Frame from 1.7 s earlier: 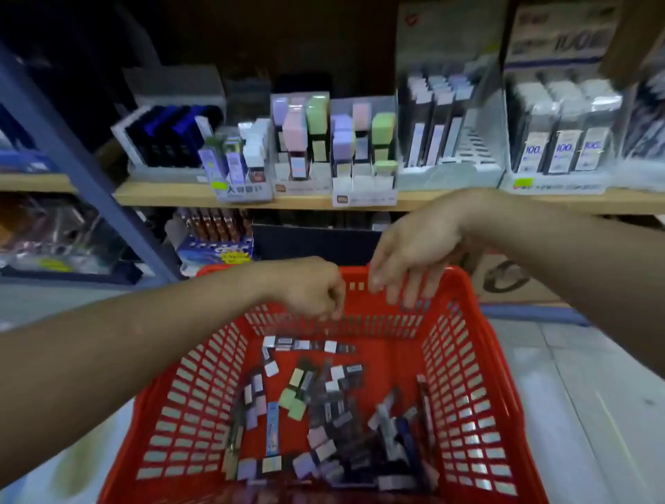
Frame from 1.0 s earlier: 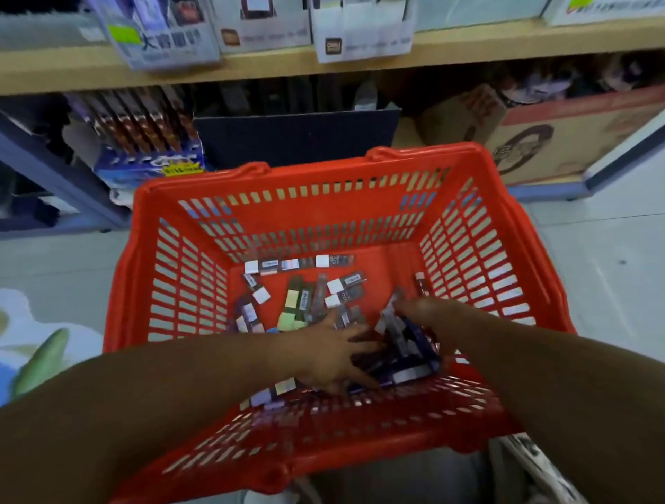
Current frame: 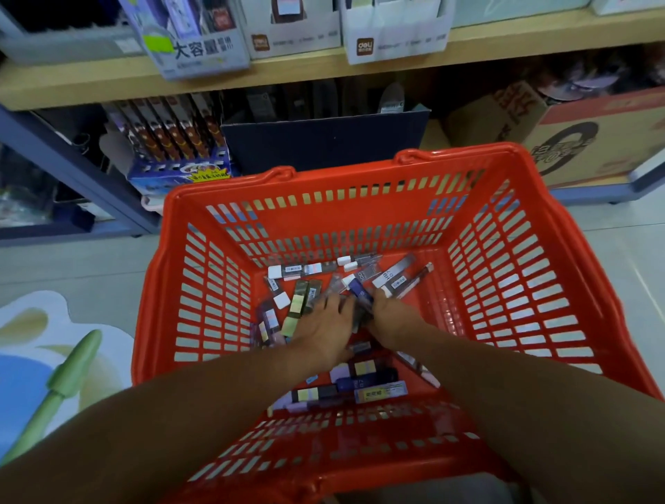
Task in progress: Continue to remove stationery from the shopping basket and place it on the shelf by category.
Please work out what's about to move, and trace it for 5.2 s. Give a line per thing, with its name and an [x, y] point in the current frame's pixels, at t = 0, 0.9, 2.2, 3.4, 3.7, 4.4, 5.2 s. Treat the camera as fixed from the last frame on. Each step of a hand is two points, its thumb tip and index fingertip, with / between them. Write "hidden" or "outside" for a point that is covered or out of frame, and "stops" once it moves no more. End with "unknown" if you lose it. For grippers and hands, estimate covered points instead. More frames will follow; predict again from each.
slim grey lead case with long white label: [394, 271] hidden [325, 90] outside outside outside outside
lead case with pink and blue cap: hidden [351, 277] outside outside [535, 52] outside outside
dark blue HB 0.7 lead case: [361, 293] [405, 255] [349, 10] outside [602, 7] outside outside
lead case with pink and blue cap: hidden [431, 271] [387, 96] [609, 5] [612, 71] outside outside
left hand: [352, 347]/[350, 293] [348, 284]/[349, 282] [279, 11]/[288, 6] outside outside outside outside
right hand: [367, 314]/[373, 296] [405, 280]/[409, 278] [320, 78]/[299, 97] outside [539, 85]/[542, 74] outside outside

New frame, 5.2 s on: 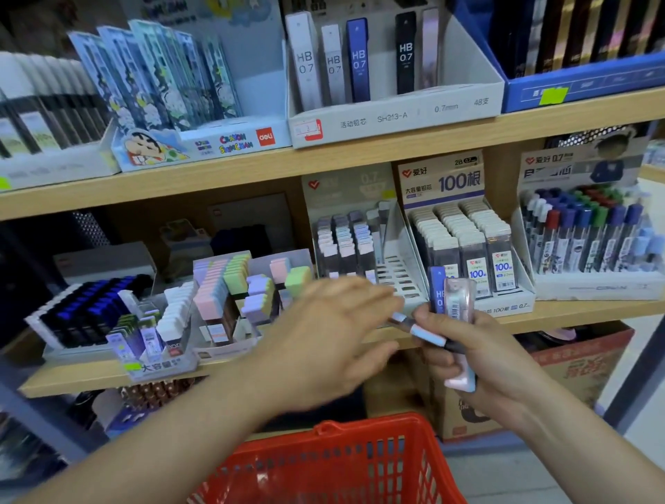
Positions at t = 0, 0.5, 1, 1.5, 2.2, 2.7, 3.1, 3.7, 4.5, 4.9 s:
lead case with pink and blue cap: [418, 329] [322, 347] [243, 324] [237, 257] [265, 267] [274, 279] [281, 290] [282, 288] [281, 281] [281, 278]
dark blue HB 0.7 lead case: [439, 296] [341, 263] [223, 237] [296, 239] [301, 249] [301, 258] [300, 261] [308, 254] [252, 277] [238, 28]
lead case with pink and blue cap: [459, 333] [368, 301] [259, 279] [322, 258] [332, 257] [332, 269] [331, 267] [342, 265] [309, 272] [390, 78]
left hand: [391, 334]/[401, 300] [303, 317]/[314, 314] [209, 291]/[232, 263] [216, 234]/[217, 219] [254, 232]/[264, 218] [271, 252]/[278, 243] [276, 258]/[283, 256] [277, 260]/[289, 258] [231, 252]/[238, 235] [181, 14]/outside
right hand: [413, 319]/[411, 322] [318, 305]/[322, 293] [218, 278]/[213, 281] [291, 267]/[296, 271] [308, 273]/[305, 266] [300, 271]/[298, 265] [300, 271]/[296, 267] [303, 258]/[303, 258] [256, 277]/[251, 298] outside/[307, 56]

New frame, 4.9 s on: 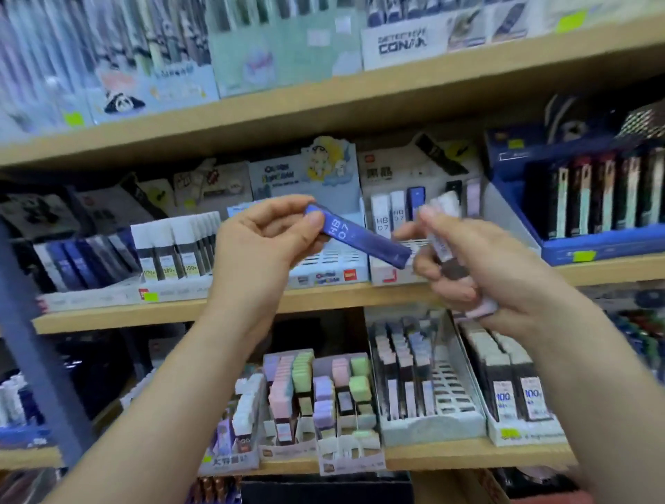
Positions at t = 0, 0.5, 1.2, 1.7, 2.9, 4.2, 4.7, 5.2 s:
dark blue HB 0.7 lead case: [359, 236] [420, 204] [419, 214] hidden [419, 213] stops
lead case with pink and blue cap: [457, 262] [499, 221] [478, 218] [460, 226] [375, 283] [347, 311] [335, 189] [339, 195]
light grey HB 0.7 lead case: [449, 208] [520, 239] [525, 235] [517, 235] [423, 271] [402, 341] [374, 219] [384, 225]
left hand: [320, 221]/[316, 207] [419, 180]/[417, 166] [414, 182]/[419, 176] [438, 155]/[445, 152] [358, 246]/[360, 231] [390, 300]/[386, 305] [366, 185]/[367, 185] [392, 208]/[390, 194]
right hand: [419, 210]/[395, 239] [508, 194]/[481, 183] [484, 207]/[469, 205] [460, 231]/[448, 225] [430, 216]/[376, 258] [394, 342]/[387, 338] [433, 239]/[428, 252] [428, 254]/[417, 239]

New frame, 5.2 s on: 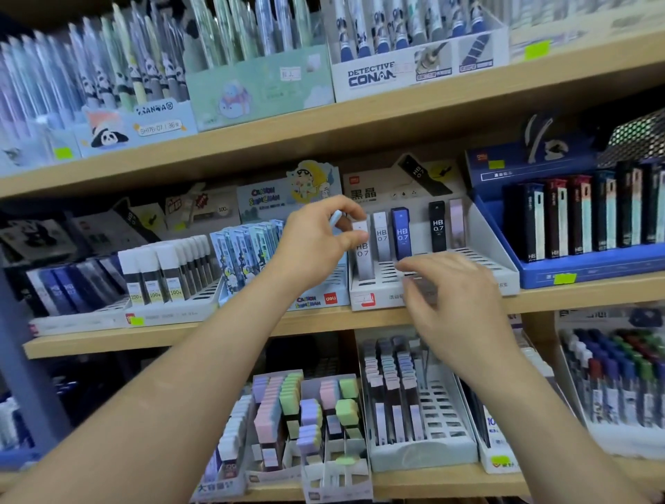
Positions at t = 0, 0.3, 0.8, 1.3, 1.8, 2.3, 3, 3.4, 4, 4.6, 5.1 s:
lead case with pink and blue cap: [316, 221] [318, 225] [273, 321] [266, 383] [237, 418] [259, 400] [328, 405] [334, 415] stops
lead case with purple cap: hidden hidden hidden [279, 463] [304, 444] [317, 430] [308, 440] stops
lead case with green cap: hidden hidden hidden [314, 445] hidden hidden [350, 414] [356, 420] [354, 409] [350, 414] [352, 414]
left hand: [370, 233]/[367, 219] [355, 211]/[353, 200] [249, 273]/[282, 260] [254, 359]/[252, 336] [231, 407]/[223, 396] [251, 381]/[245, 368] [323, 391]/[325, 375] [330, 397]/[332, 387] [326, 383]/[336, 377] [315, 399]/[320, 391] outside
right hand: [404, 279]/[394, 264] [396, 286]/[391, 278] [274, 375]/[284, 351] [261, 402]/[258, 387] [292, 448]/[286, 425] [320, 407]/[317, 397] [349, 449]/[329, 395] [347, 409]/[343, 396] [360, 405]/[361, 398] [356, 406]/[351, 391] outside

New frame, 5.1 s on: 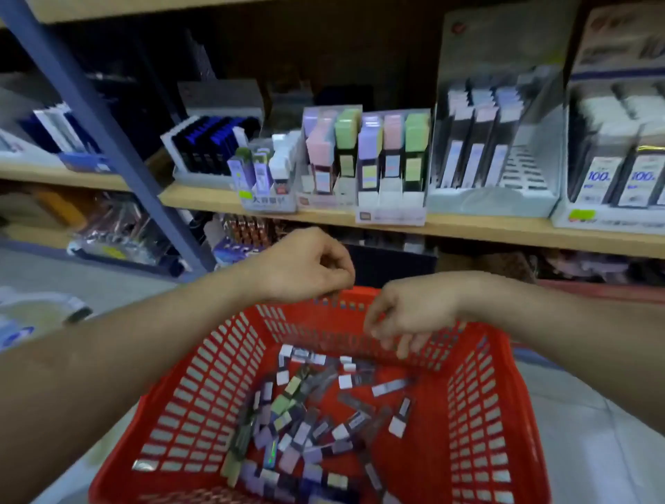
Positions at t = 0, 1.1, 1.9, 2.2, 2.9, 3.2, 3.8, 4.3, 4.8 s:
short lead case with white cap: hidden hidden hidden hidden [339, 346] [334, 352] [324, 262] [353, 232] [328, 211]
slim clear lead case: hidden hidden hidden hidden [299, 393] [302, 361] [310, 274] [332, 255] [318, 251]
bunch of white-capped lead cases: hidden hidden [386, 411] [385, 410] [372, 353] [348, 335] [338, 261] [348, 257] [341, 240]
left hand: [346, 274]/[349, 286] [350, 414]/[341, 350] [355, 404]/[358, 379] [337, 393]/[336, 382] [337, 369]/[337, 369] [320, 370]/[318, 364] [329, 208]/[329, 218] [355, 206]/[363, 203] [329, 189]/[333, 185]
right hand: [370, 329]/[368, 336] [354, 372]/[349, 374] [393, 400]/[386, 395] [364, 427]/[404, 384] [364, 352]/[352, 350] [319, 339]/[321, 343] [322, 248]/[303, 255] [328, 230]/[317, 229] [308, 245]/[309, 231]

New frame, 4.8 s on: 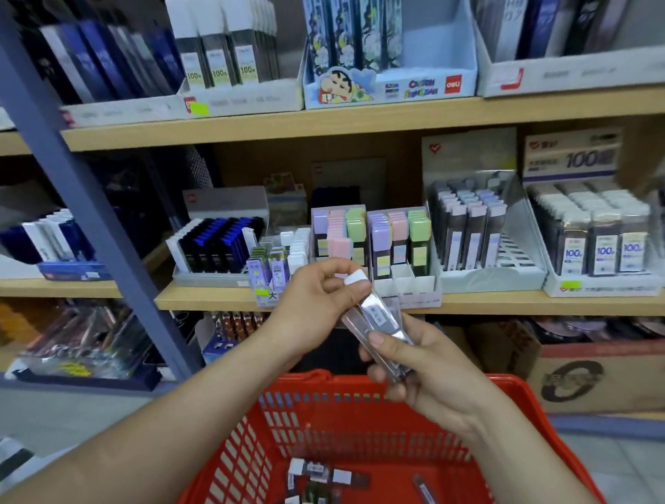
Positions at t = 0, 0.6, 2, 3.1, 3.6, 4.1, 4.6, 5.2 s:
short lead case with white cap: [372, 303] [376, 288] [268, 220] [284, 233] [285, 237] [285, 237] hidden hidden
slim clear lead case: [371, 345] [413, 341] [336, 290] [318, 279] [317, 283] [317, 268] [312, 237] [264, 198]
bunch of white-capped lead cases: [393, 330] [423, 311] [340, 265] [335, 255] [340, 266] [346, 261] [356, 244] [357, 232]
left hand: [368, 282]/[370, 278] [370, 267]/[376, 255] [262, 207]/[261, 203] [284, 222]/[273, 220] [293, 227]/[281, 227] [280, 207]/[284, 210] [303, 213]/[300, 210] [245, 180]/[251, 179]
right hand: [364, 340]/[354, 325] [392, 313]/[372, 310] [315, 268]/[306, 278] [305, 265]/[296, 267] [313, 277]/[303, 272] [317, 273]/[309, 271] [332, 232]/[309, 242] [339, 225]/[325, 230]

